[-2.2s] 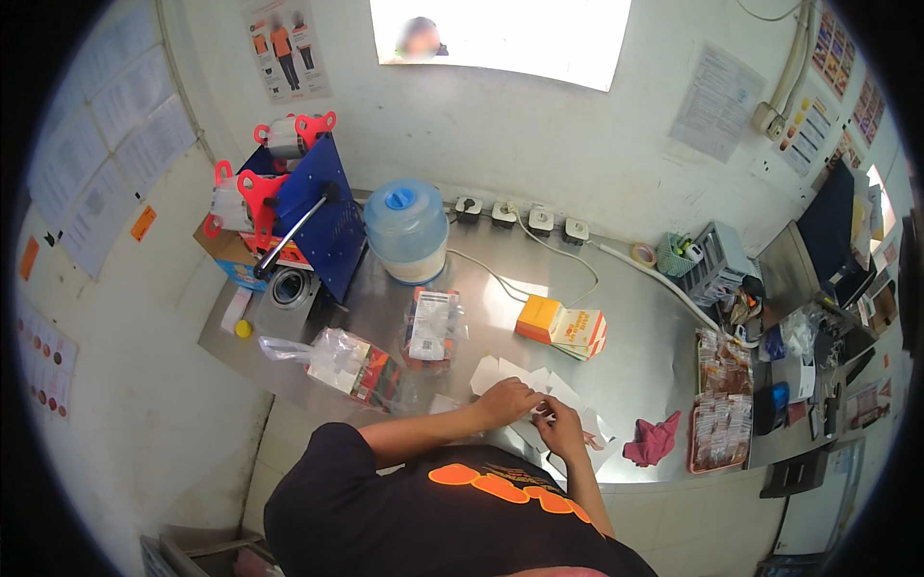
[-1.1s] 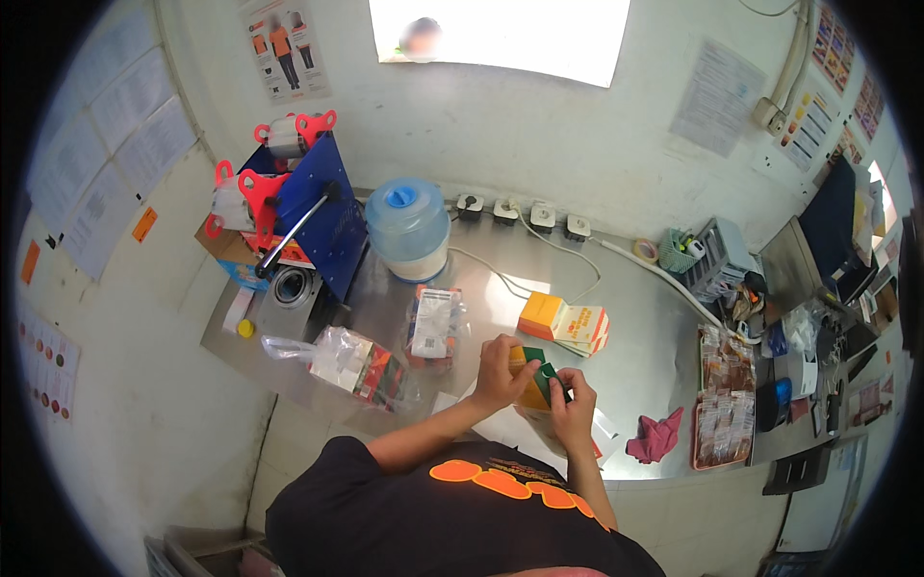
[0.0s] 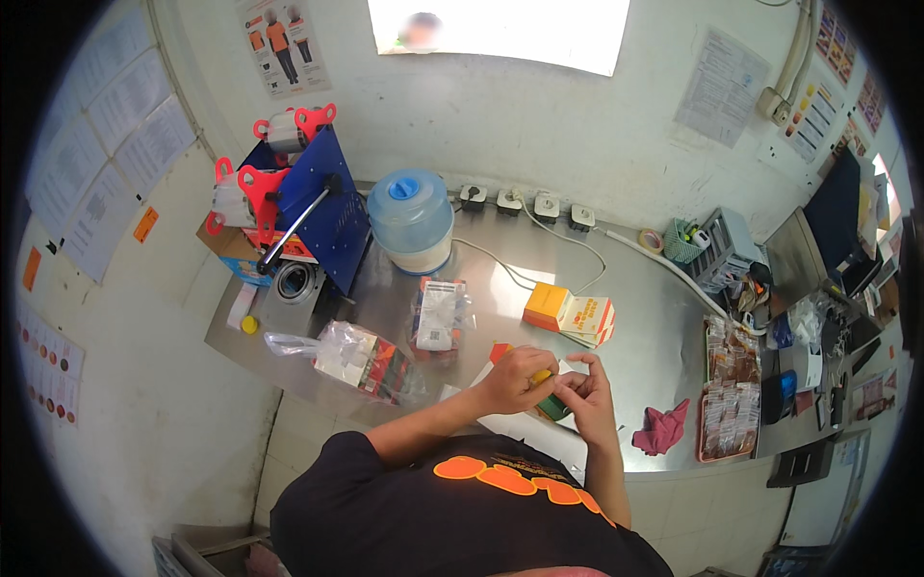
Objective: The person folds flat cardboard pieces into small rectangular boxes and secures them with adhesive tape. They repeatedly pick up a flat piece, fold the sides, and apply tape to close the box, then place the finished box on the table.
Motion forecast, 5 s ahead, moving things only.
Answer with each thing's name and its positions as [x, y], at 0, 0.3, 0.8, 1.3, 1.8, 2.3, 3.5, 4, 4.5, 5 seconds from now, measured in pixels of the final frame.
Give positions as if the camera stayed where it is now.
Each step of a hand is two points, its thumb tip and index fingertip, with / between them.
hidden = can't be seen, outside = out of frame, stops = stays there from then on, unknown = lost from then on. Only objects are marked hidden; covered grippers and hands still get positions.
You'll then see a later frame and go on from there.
printed yellow and white cardboard food box: [531, 387] [569, 315] [553, 320] [528, 351] [528, 326] [536, 308] [532, 392] [541, 393] [553, 360] [549, 363]
left hand: [556, 380]/[549, 376] [556, 367]/[549, 370] [568, 343]/[567, 327] [570, 365]/[568, 346] [570, 363]/[570, 343] [573, 349]/[571, 332] [550, 339]/[561, 324] [553, 340]/[551, 325] [573, 360]/[574, 352] [580, 369]/[581, 356]
right hand: [560, 381]/[562, 370] [595, 371]/[608, 353] [582, 373]/[592, 355] [592, 363]/[590, 362] [564, 372]/[578, 343] [552, 372]/[578, 339] [570, 357]/[576, 347] [584, 372]/[586, 371] [590, 370]/[596, 364] [577, 367]/[583, 351]

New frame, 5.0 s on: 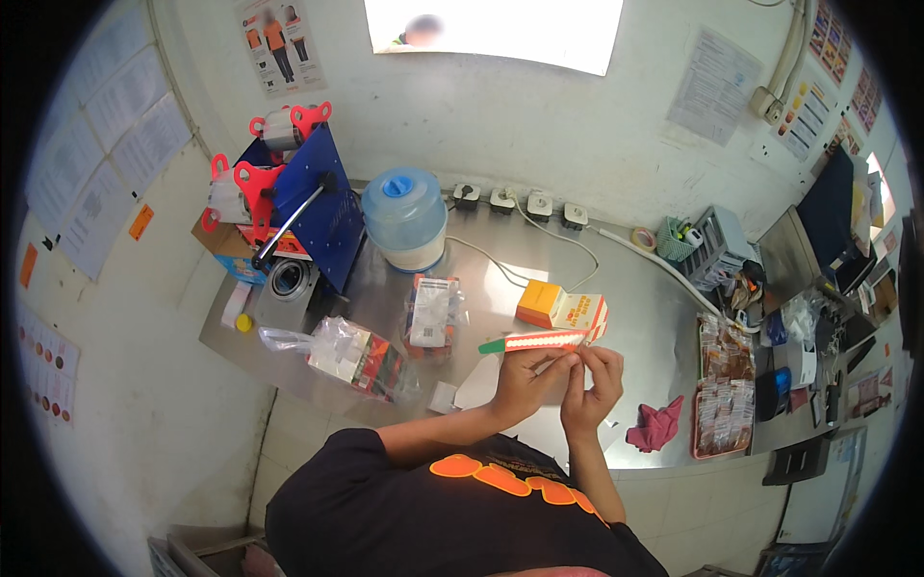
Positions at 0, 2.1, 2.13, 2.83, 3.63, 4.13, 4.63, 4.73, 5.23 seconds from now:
printed yellow and white cardboard food box: [543, 358] [573, 350] [574, 351] [544, 322] [552, 340] [555, 342] [549, 340] [550, 342] [546, 355]
left hand: [573, 363]/[574, 350] [560, 414]/[553, 323] [559, 411]/[553, 322] [540, 349]/[503, 297] [544, 363]/[537, 319] [546, 366]/[541, 323] [543, 361]/[529, 322] [544, 362]/[529, 324] [537, 367]/[528, 334]
right hand: [570, 362]/[576, 345] [603, 359]/[603, 331] [603, 359]/[603, 330] [558, 367]/[559, 368] [562, 368]/[564, 370] [567, 367]/[567, 365] [574, 367]/[569, 360] [575, 367]/[571, 362] [564, 371]/[563, 369]

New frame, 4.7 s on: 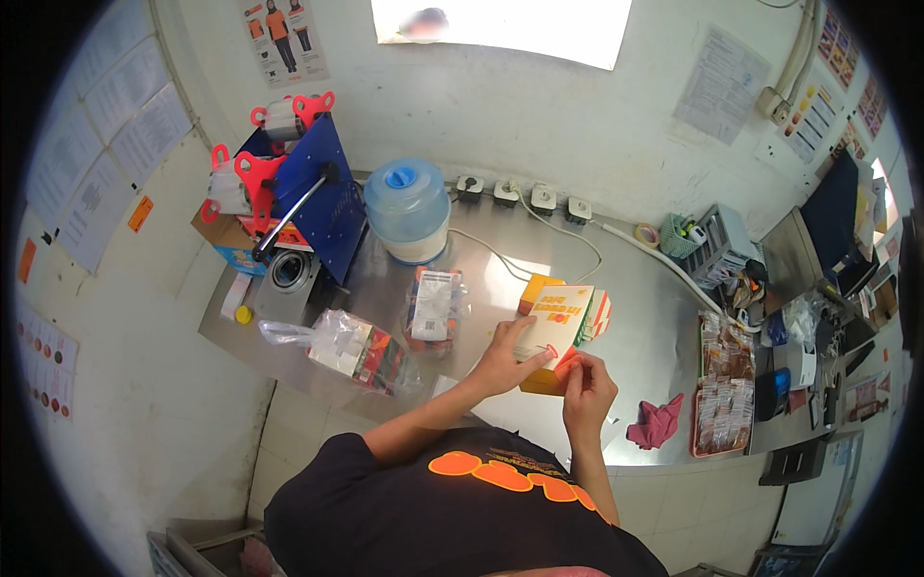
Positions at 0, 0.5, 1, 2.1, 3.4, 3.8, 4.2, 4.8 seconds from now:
printed yellow and white cardboard food box: [553, 338] [550, 351] [552, 352] [506, 384] [405, 335] [398, 310] [440, 301] [452, 334]
left hand: [547, 358]/[532, 318] [540, 363]/[530, 329] [545, 362]/[529, 325] [488, 377]/[501, 349] [469, 352]/[473, 347] [470, 353]/[474, 344] [440, 296]/[458, 290] [484, 348]/[494, 332]
right hand: [578, 364]/[574, 358] [567, 367]/[565, 365] [565, 370]/[565, 370] [509, 359]/[526, 342] [481, 361]/[485, 356] [472, 355]/[479, 349] [499, 362]/[483, 342] [500, 366]/[509, 353]

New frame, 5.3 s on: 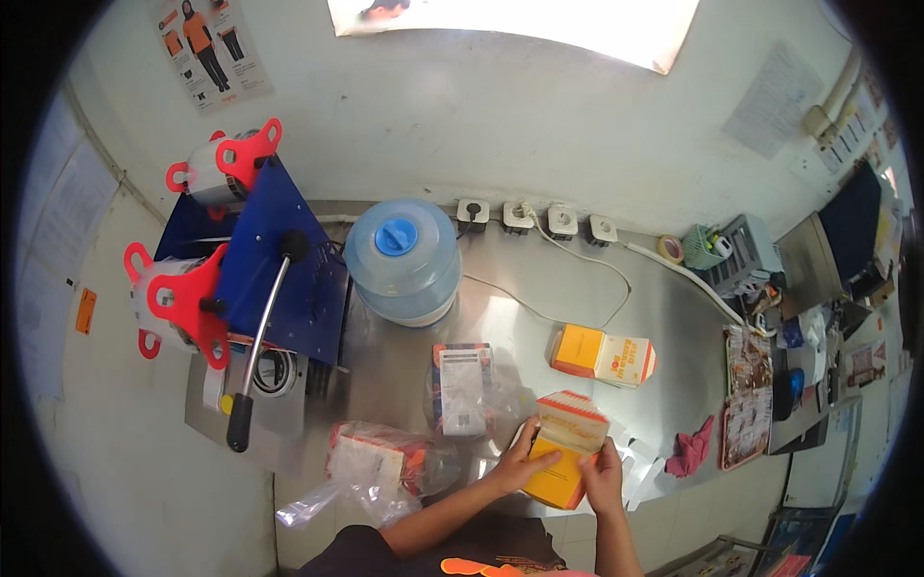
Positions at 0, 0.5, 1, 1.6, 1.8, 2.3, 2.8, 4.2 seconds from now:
printed yellow and white cardboard food box: [563, 450] [597, 329] [597, 328] [602, 333] [611, 333] [613, 343] [608, 374] [608, 374]
printed yellow and white cardboard food box: [612, 464] [612, 464] [612, 464] [612, 464] [612, 464] [612, 464] [583, 460] [524, 515]
left hand: [557, 453]/[545, 417] [574, 365]/[567, 328] [576, 351]/[551, 333] [581, 358]/[554, 334] [580, 357]/[553, 334] [579, 351]/[551, 327] [557, 448]/[550, 418] [547, 467]/[549, 466]
right hand: [579, 456]/[584, 434] [586, 378]/[582, 345] [595, 358]/[598, 346] [601, 362]/[607, 351] [630, 361]/[653, 357] [598, 385]/[615, 364] [551, 476]/[549, 468] [555, 482]/[561, 480]

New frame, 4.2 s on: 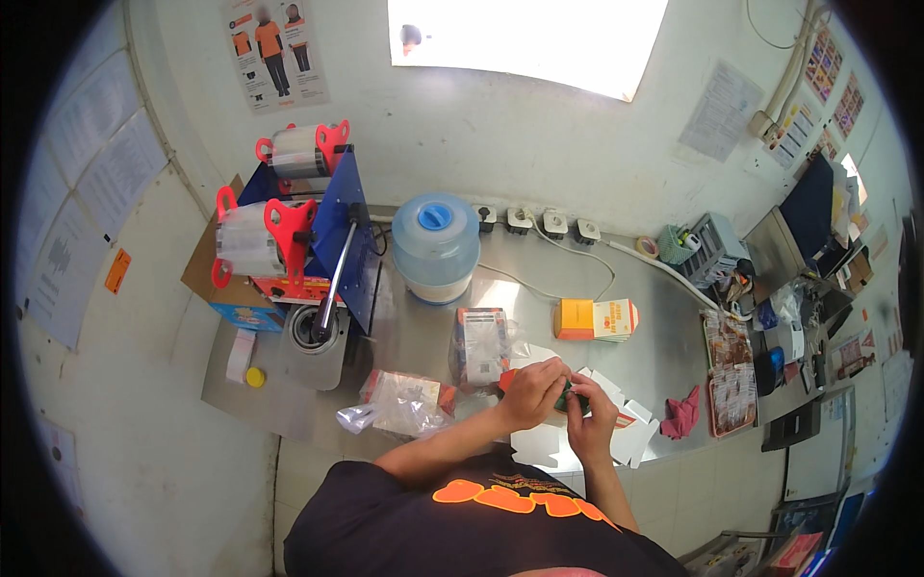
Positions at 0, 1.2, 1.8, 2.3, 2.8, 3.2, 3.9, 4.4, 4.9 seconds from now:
printed yellow and white cardboard food box: [552, 400] [534, 332] [503, 380] [535, 328] [501, 354] [526, 340] [555, 402] [590, 442] [660, 469]
left hand: [562, 376]/[563, 378] [559, 358]/[556, 355] [547, 377]/[545, 361] [567, 392]/[566, 367] [551, 377]/[547, 370] [570, 388]/[570, 371] [552, 396]/[558, 378] [530, 362]/[540, 356] [626, 413]/[623, 403]
right hand: [569, 394]/[574, 388] [574, 386]/[584, 373] [575, 379]/[577, 372] [562, 384]/[569, 379] [561, 380]/[567, 370] [558, 383]/[565, 368] [564, 383]/[561, 389] [578, 387]/[576, 376] [640, 454]/[646, 448]

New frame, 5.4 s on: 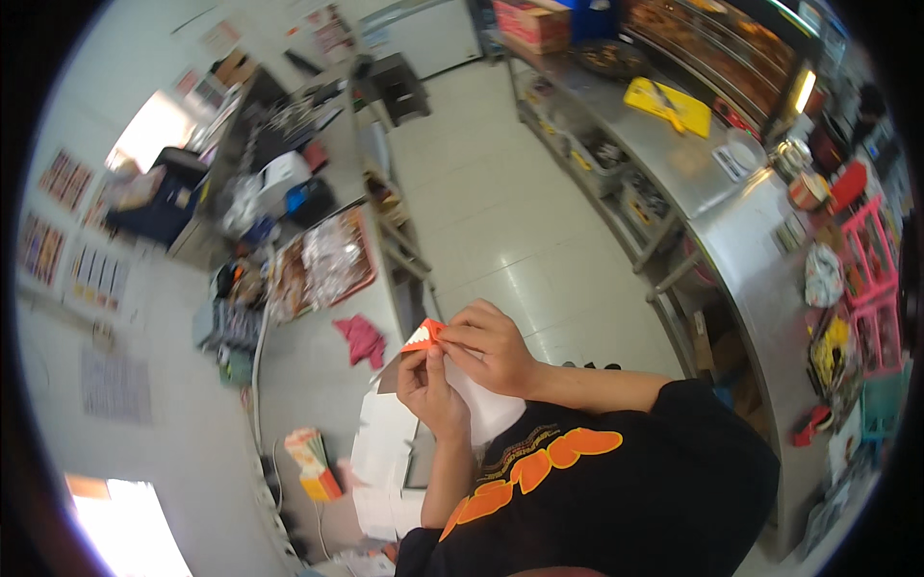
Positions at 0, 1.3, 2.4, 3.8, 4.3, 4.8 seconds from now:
printed yellow and white cardboard food box: [452, 382] [513, 105] [415, 133] [311, 178] [295, 155] [293, 167]
left hand: [430, 350]/[430, 350] [507, 83]/[506, 86] [404, 144]/[404, 151] [326, 180]/[333, 196] [305, 155]/[290, 181] [306, 166]/[298, 189]
right hand: [448, 348]/[442, 337] [513, 95]/[512, 97] [407, 148]/[412, 153] [320, 143]/[314, 151] [307, 136]/[307, 137] [302, 147]/[299, 150]

